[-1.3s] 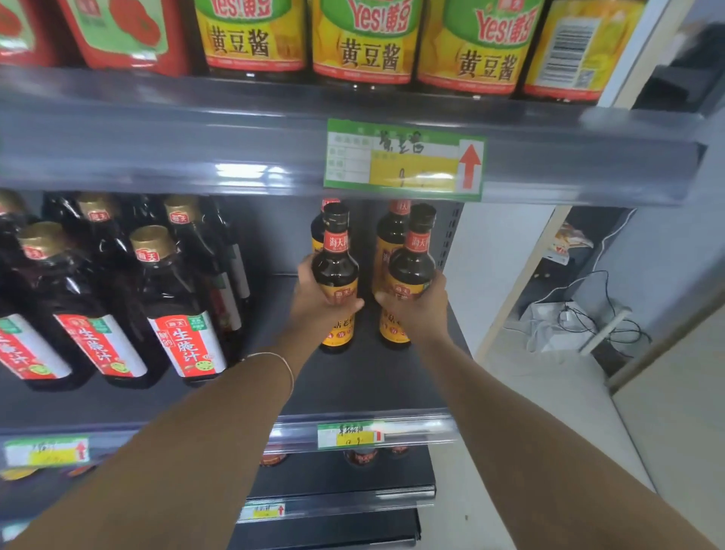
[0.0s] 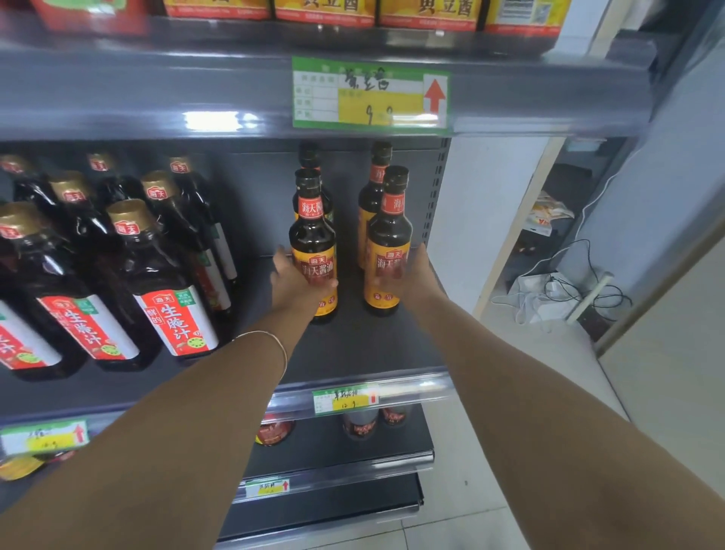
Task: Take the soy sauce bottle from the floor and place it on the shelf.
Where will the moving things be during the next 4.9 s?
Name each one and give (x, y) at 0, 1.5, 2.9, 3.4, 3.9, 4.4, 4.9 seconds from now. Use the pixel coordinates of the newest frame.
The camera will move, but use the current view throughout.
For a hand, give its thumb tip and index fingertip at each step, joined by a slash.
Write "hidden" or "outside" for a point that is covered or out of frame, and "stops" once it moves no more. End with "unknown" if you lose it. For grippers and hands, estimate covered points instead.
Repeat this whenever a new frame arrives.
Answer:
dark soy sauce bottle with yellow label: (316, 255) hidden hidden (305, 231) stops
dark soy sauce bottle with yellow label: (386, 249) hidden hidden (375, 233) stops
dark soy sauce bottle with yellow label: hidden outside outside outside outside (310, 475) (327, 327)
dark soy sauce bottle with yellow label: hidden outside outside outside outside (443, 401) (405, 290)
left hand: (337, 283)/(293, 248) outside outside outside outside (355, 524)/(325, 405) (356, 342)/(339, 291)
right hand: (368, 283)/(409, 247) outside outside outside outside (411, 427)/(459, 367) (379, 302)/(411, 265)

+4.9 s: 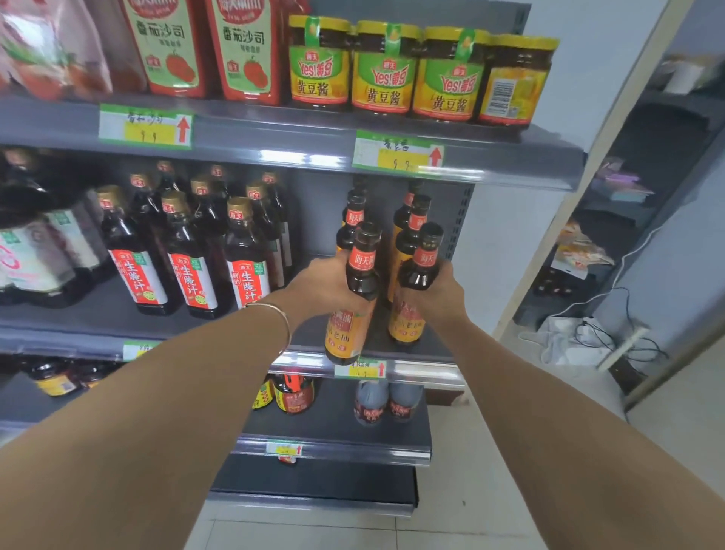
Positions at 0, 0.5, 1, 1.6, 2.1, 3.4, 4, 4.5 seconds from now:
dark soy sauce bottle with yellow label: (353, 297) (361, 285) (353, 281) stops
left hand: (371, 310)/(365, 274) (380, 291)/(375, 266) (372, 280)/(359, 258) (368, 291)/(341, 272) (368, 289)/(338, 269) (332, 266)/(329, 239) (339, 257)/(346, 260) (346, 266)/(352, 262)
right hand: (394, 291)/(423, 269) (393, 289)/(421, 262) (392, 295)/(420, 272) (391, 304)/(419, 284) (392, 306)/(421, 283) (419, 278)/(442, 257) (418, 276)/(413, 272) (402, 269)/(400, 274)

